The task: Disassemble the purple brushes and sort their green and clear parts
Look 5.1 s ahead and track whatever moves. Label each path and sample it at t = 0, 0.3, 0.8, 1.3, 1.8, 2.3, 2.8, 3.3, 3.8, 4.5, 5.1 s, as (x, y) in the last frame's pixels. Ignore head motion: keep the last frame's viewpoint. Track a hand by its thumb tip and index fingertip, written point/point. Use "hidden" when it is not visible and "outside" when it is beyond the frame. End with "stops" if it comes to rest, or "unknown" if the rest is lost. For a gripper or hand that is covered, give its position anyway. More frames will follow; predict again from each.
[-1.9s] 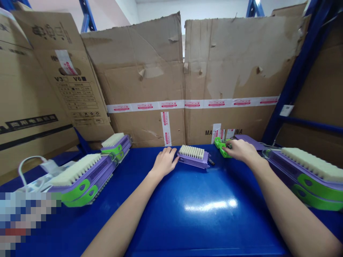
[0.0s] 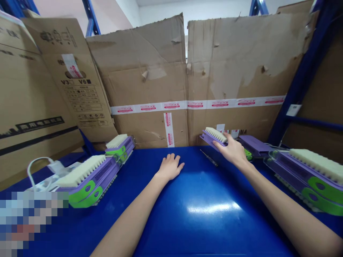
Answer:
purple brush body with white bristles: (214, 138) (229, 131) (251, 135) (252, 136) (251, 136) (251, 136) (256, 137) stops
purple brush with white bristles: (314, 171) (314, 171) (314, 171) (314, 171) (314, 171) (314, 171) (314, 171) (314, 171) (228, 163) (200, 161) (191, 160)
green U-shaped end cap: (325, 188) (325, 188) (325, 188) (325, 188) (325, 188) (325, 188) (325, 188) (325, 188) (254, 177) (205, 169) (191, 174)
left hand: (183, 163)/(179, 158) (183, 163)/(179, 159) (183, 163)/(179, 159) (183, 163)/(179, 159) (183, 163)/(179, 159) (183, 163)/(179, 159) (183, 163)/(179, 159) (183, 163)/(179, 159) (183, 163)/(179, 159) (189, 158)/(186, 146) (196, 165)/(184, 147)
right hand: (215, 141)/(223, 133) (227, 134)/(239, 129) (246, 133)/(260, 132) (248, 140)/(261, 133) (248, 140)/(260, 133) (249, 140)/(261, 133) (248, 128)/(265, 124) unknown

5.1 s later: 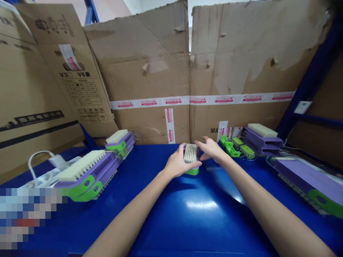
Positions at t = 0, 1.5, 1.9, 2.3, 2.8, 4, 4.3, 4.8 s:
purple brush with white bristles: (191, 158) (173, 152) (168, 151) (171, 152) stops
green U-shaped end cap: (192, 171) hidden hidden hidden hidden (159, 147) stops
clear plastic cap: hidden (187, 152) (194, 153) (194, 153) (199, 155) stops
small screwdriver: hidden hidden hidden hidden (209, 151) (208, 143) (208, 143) (199, 151)
left hand: (196, 163)/(185, 144) (182, 158)/(182, 145) (174, 157)/(176, 144) (181, 161)/(180, 145) (181, 159)/(179, 144) (187, 147)/(183, 144) (187, 148)/(186, 144) (188, 149)/(187, 145)
right hand: (194, 141)/(202, 137) (193, 158)/(183, 141) (198, 158)/(187, 140) (193, 157)/(196, 138) (208, 151)/(207, 143) (206, 142)/(204, 138) (205, 143)/(202, 139) (199, 149)/(197, 151)

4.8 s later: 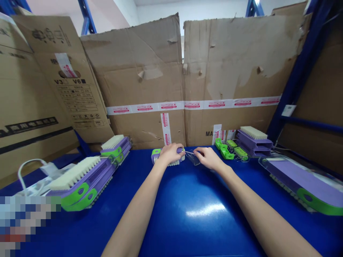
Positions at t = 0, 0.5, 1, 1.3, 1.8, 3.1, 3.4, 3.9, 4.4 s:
small screwdriver: (195, 154) (195, 153) (194, 154) (193, 155) (204, 152) (205, 154) hidden hidden hidden
small green and white brush insert: (183, 155) (182, 156) (181, 156) (180, 156) (181, 150) (186, 147) (188, 146) (195, 148) (195, 152)
left hand: (184, 153)/(183, 149) (185, 154)/(184, 150) (184, 155)/(183, 150) (185, 155)/(182, 151) (184, 153)/(182, 149) (189, 149)/(188, 144) (191, 148)/(189, 143) (189, 149)/(183, 146) (182, 148)/(174, 149)
right hand: (195, 152)/(193, 154) (195, 152)/(196, 154) (193, 153)/(195, 154) (193, 153)/(195, 155) (204, 149)/(206, 153) (204, 154)/(208, 155) (193, 152)/(193, 142) (193, 151)/(196, 141) (193, 154)/(194, 150)

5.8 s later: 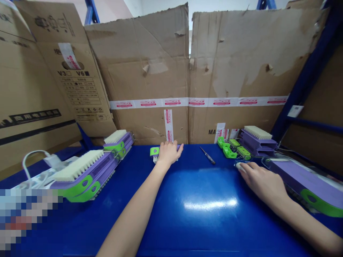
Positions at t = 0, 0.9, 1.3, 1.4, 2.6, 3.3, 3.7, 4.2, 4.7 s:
purple brush with white bristles: (164, 153) (164, 153) (164, 153) (164, 153) (169, 150) (179, 155) (182, 155) (187, 153) (184, 155)
green U-shaped end cap: (154, 151) (154, 151) (154, 151) (154, 151) (158, 146) (169, 148) (171, 150) (176, 155) (175, 158)
clear plastic cap: (240, 166) (251, 164) hidden hidden (259, 169) stops
small green and white brush insert: (241, 166) hidden hidden hidden (256, 165) stops
left hand: (183, 145)/(175, 146) (183, 145)/(175, 146) (183, 145)/(175, 146) (184, 145)/(175, 146) (163, 142)/(159, 141) (176, 149)/(172, 145) (174, 153)/(172, 144) (180, 159)/(176, 144) (176, 161)/(180, 149)
right hand: (242, 170)/(242, 169) (252, 165)/(253, 166) (246, 161)/(248, 159) (240, 157)/(242, 156) (199, 159)/(197, 151) (190, 155)/(191, 148) (193, 150)/(193, 144) (197, 142)/(196, 142) (196, 147)/(194, 144)

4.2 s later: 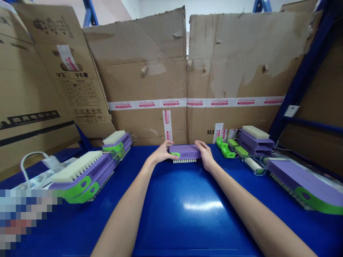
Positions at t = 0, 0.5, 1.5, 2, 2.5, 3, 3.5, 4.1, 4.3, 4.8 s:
purple brush with white bristles: (185, 153) (183, 155) (189, 156) (191, 150) (193, 151) (191, 152) (195, 150) (191, 150) (189, 148) (189, 148)
green U-shaped end cap: (175, 155) (173, 158) (181, 157) (180, 148) (166, 150) (176, 156) stops
thin green plastic plate: hidden hidden hidden hidden hidden hidden hidden (182, 144) (186, 150) (195, 147)
left hand: (178, 159)/(174, 144) (174, 161)/(178, 150) (182, 160)/(179, 151) (186, 155)/(178, 146) (172, 153)/(167, 145) (183, 155)/(185, 151) (162, 139)/(162, 143) (162, 134)/(161, 141) (166, 134)/(166, 142) (173, 139)/(173, 137)
right hand: (195, 142)/(194, 142) (194, 147)/(193, 144) (200, 146)/(198, 143) (206, 145)/(203, 142) (207, 145)/(206, 141) (205, 146)/(203, 142) (209, 146)/(207, 143) (201, 146)/(202, 142) (190, 146)/(194, 138) (193, 143)/(195, 138)

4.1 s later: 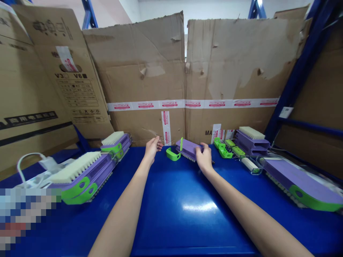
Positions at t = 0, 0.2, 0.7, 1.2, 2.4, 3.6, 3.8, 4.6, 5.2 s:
thin green plastic plate: (181, 145) (185, 150) (193, 147) (196, 150) hidden (195, 140) (194, 142) (191, 148) (193, 150)
metal coil spring: hidden hidden (171, 146) (173, 148) hidden (198, 164) (194, 163) hidden hidden
left hand: (160, 135)/(160, 142) (165, 134)/(164, 142) (172, 139)/(172, 137) (175, 140)/(172, 144) (200, 165)/(199, 165) (196, 144)/(201, 150) (197, 146)/(197, 148) (185, 149)/(191, 145) (190, 152)/(191, 146)
right hand: (199, 146)/(200, 143) (189, 147)/(192, 139) (192, 143)/(194, 138) (195, 141)/(196, 138) (172, 179)/(172, 177) (195, 146)/(194, 155) unknown

